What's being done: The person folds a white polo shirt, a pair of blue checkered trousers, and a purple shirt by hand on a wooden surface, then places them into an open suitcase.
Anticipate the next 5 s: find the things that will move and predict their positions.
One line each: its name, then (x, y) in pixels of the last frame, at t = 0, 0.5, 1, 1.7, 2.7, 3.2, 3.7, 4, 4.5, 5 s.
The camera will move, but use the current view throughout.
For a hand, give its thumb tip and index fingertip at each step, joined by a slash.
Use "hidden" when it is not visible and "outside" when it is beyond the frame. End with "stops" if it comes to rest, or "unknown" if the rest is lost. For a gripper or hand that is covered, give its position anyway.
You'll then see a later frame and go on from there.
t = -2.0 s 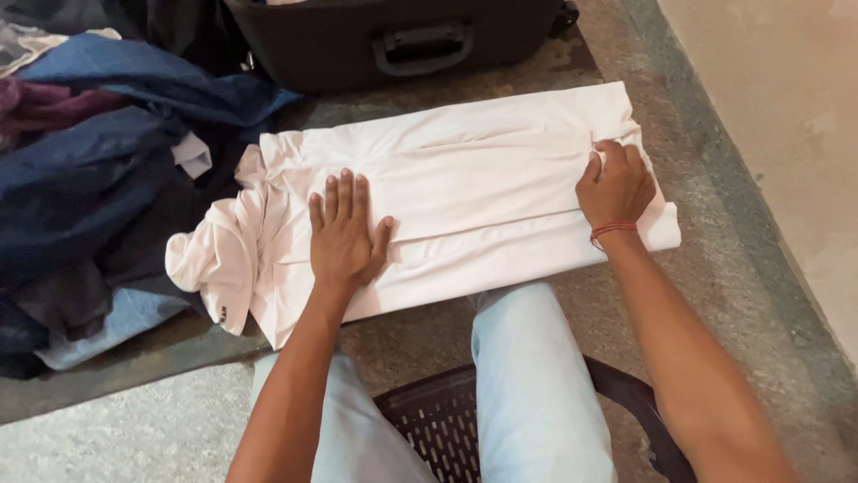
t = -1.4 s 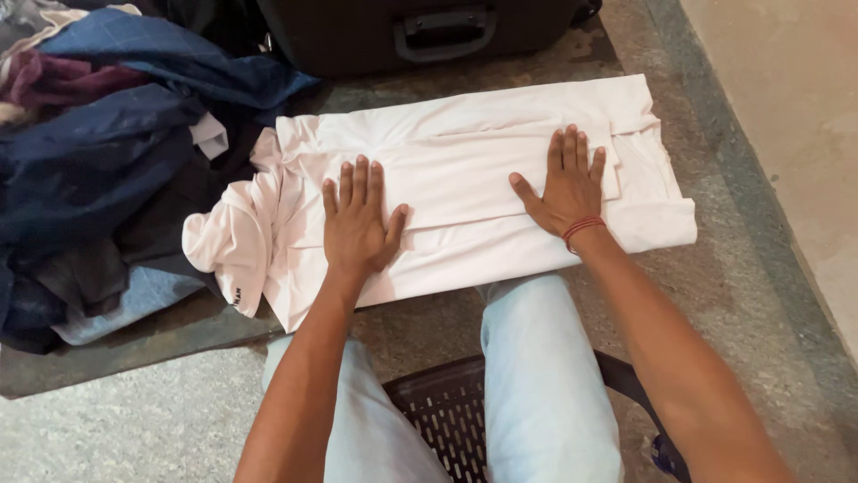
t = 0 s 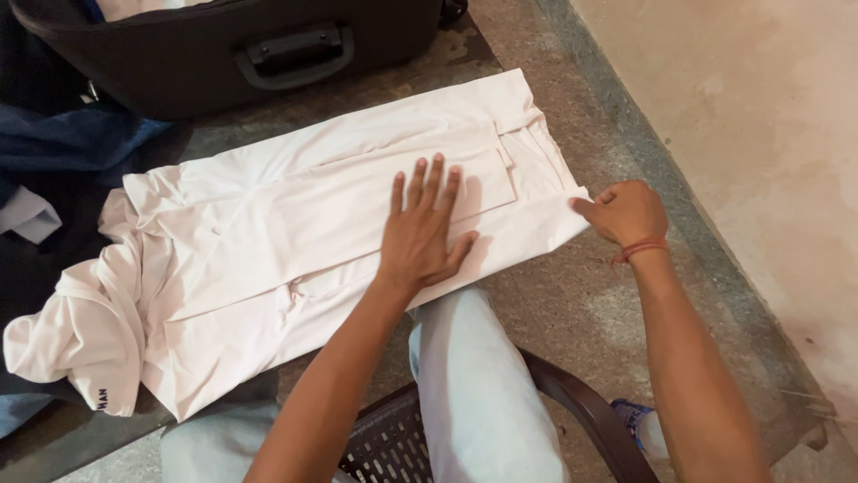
white zip-up hooded shirt: (315, 235) (327, 240) (306, 242) (296, 241) (278, 255) (282, 269) (271, 270) (291, 266) stops
left hand: (474, 230)/(451, 165) (495, 235)/(469, 174) (497, 98)/(500, 71) (445, 109)/(453, 108) (390, 194)/(353, 139) (246, 278)/(199, 234) (240, 281)/(190, 235) (244, 279)/(194, 231) (248, 275)/(195, 227) (252, 271)/(203, 225)
right hand: (570, 208)/(595, 221) (612, 163)/(593, 164) (558, 219)/(560, 209) (512, 248)/(508, 231) (452, 199)/(459, 144) (427, 207)/(444, 135) (421, 204)/(436, 135) (425, 204)/(444, 134) stops

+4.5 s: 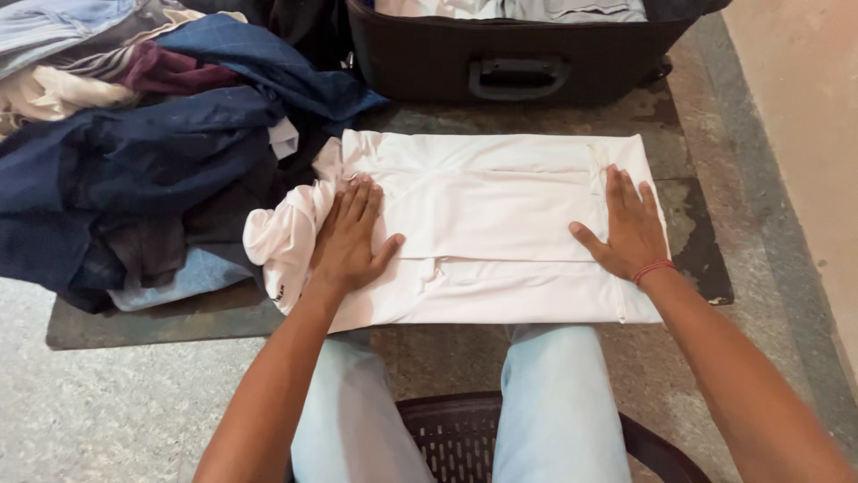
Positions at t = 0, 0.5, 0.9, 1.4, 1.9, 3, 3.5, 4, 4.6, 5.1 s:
white zip-up hooded shirt: (469, 231) (469, 231) (469, 231) (469, 231) (469, 231) (469, 231) (469, 231) (469, 231) (469, 231) (519, 232)
left hand: (401, 237)/(376, 184) (404, 235)/(381, 184) (397, 239)/(373, 186) (399, 242)/(379, 187) (399, 245)/(378, 189) (404, 248)/(382, 195) (402, 246)/(380, 191) (404, 246)/(382, 191) (386, 251)/(369, 220) (287, 225)/(269, 224)
right hand: (573, 228)/(615, 169) (574, 228)/(612, 173) (569, 224)/(606, 169) (570, 236)/(608, 182) (573, 234)/(611, 178) (575, 236)/(613, 180) (576, 235)/(615, 180) (576, 237)/(615, 181) (577, 232)/(612, 173) (428, 321)/(430, 259)

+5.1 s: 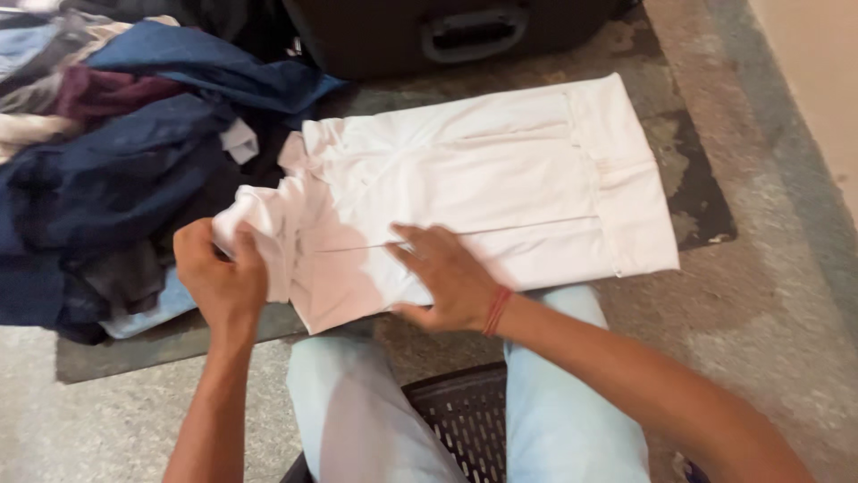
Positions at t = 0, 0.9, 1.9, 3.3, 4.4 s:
white zip-up hooded shirt: (463, 201) (456, 202) (465, 207) (561, 173) (408, 205)
left hand: (246, 231)/(228, 233) (316, 244)/(273, 203) (325, 167)/(309, 147) (541, 118)/(531, 84) (359, 202)/(318, 200)
right hand: (401, 304)/(393, 243) (396, 194)/(373, 146) (327, 325)/(323, 298) (627, 242)/(663, 216) (475, 151)/(488, 98)

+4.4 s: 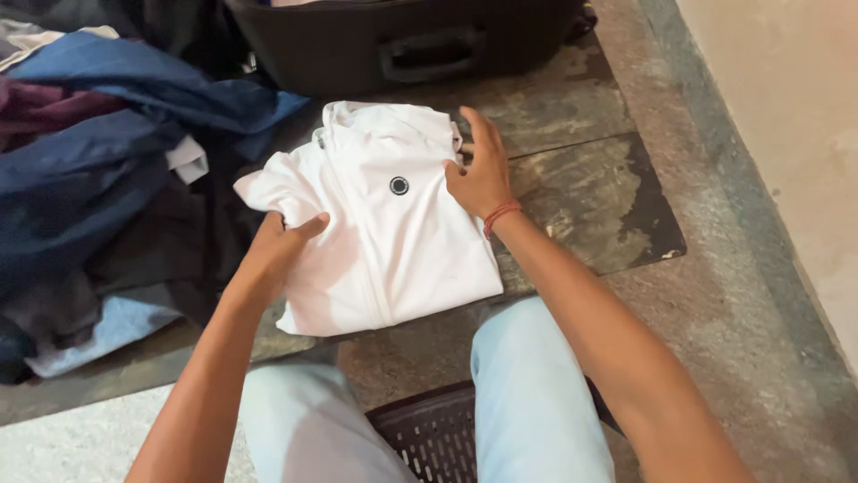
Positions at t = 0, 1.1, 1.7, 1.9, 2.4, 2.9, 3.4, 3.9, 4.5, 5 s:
left hand: (326, 216)/(281, 212) (256, 153)/(260, 160) (281, 171)/(279, 165) (264, 176)/(236, 156) (261, 184)/(255, 174) (270, 184)/(251, 171) (272, 188)/(258, 180) (268, 183)/(251, 176) (271, 187)/(256, 180) (269, 189)/(251, 183)
right hand: (448, 163)/(460, 107) (447, 142)/(459, 144) (459, 144)/(459, 145) (462, 146)/(469, 136) (454, 143)/(467, 123) (438, 156)/(453, 129) (437, 156)/(461, 118) (439, 156)/(460, 124) stops

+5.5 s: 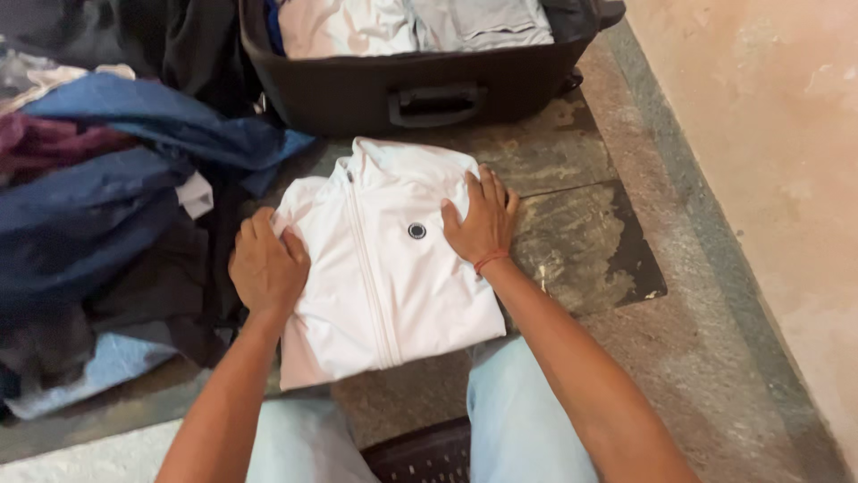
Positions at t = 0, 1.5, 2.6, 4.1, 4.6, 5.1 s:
left hand: (289, 233)/(270, 214) (344, 202)/(331, 193) (371, 258)/(378, 233) (333, 203)/(330, 216) (322, 264)/(306, 283) (335, 273)/(265, 271)
right hand: (447, 209)/(473, 176) (432, 173)/(438, 160) (396, 170)/(402, 160) (405, 286)/(404, 259) (428, 239)/(448, 245) (437, 259)/(485, 224)

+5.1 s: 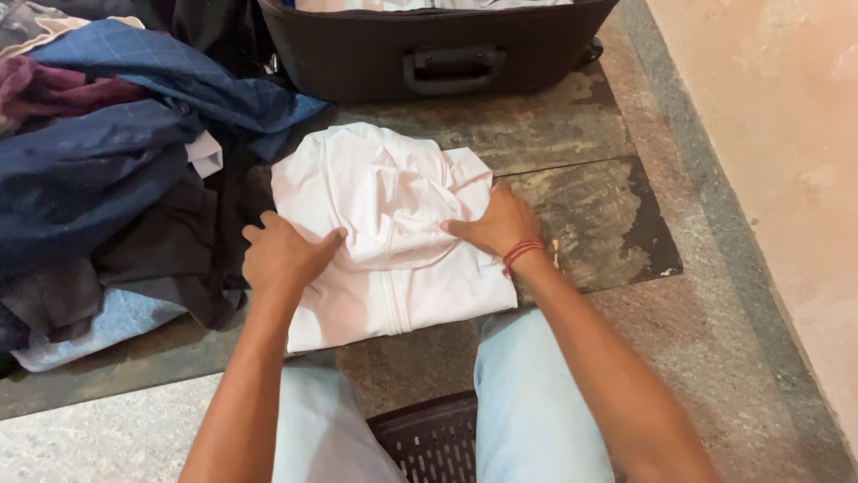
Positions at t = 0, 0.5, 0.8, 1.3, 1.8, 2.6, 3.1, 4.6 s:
white zip-up hooded shirt: (389, 239) (398, 231) (407, 240) (413, 244) outside outside outside (372, 51)
open black suitcase: (440, 30) (440, 30) (440, 30) (440, 30) (440, 30) outside (454, 23) (454, 23)
left hand: (344, 238)/(274, 231) (354, 247)/(298, 252) (366, 250)/(315, 248) (363, 245)/(360, 233) outside (377, 63)/(351, 67) (381, 55)/(344, 52) (347, 140)/(336, 27)
right hand: (448, 229)/(499, 195) (458, 230)/(476, 203) (465, 238)/(477, 208) (472, 229)/(462, 200) outside (468, 69)/(461, 65) (458, 112)/(491, 118) (400, 87)/(394, 23)

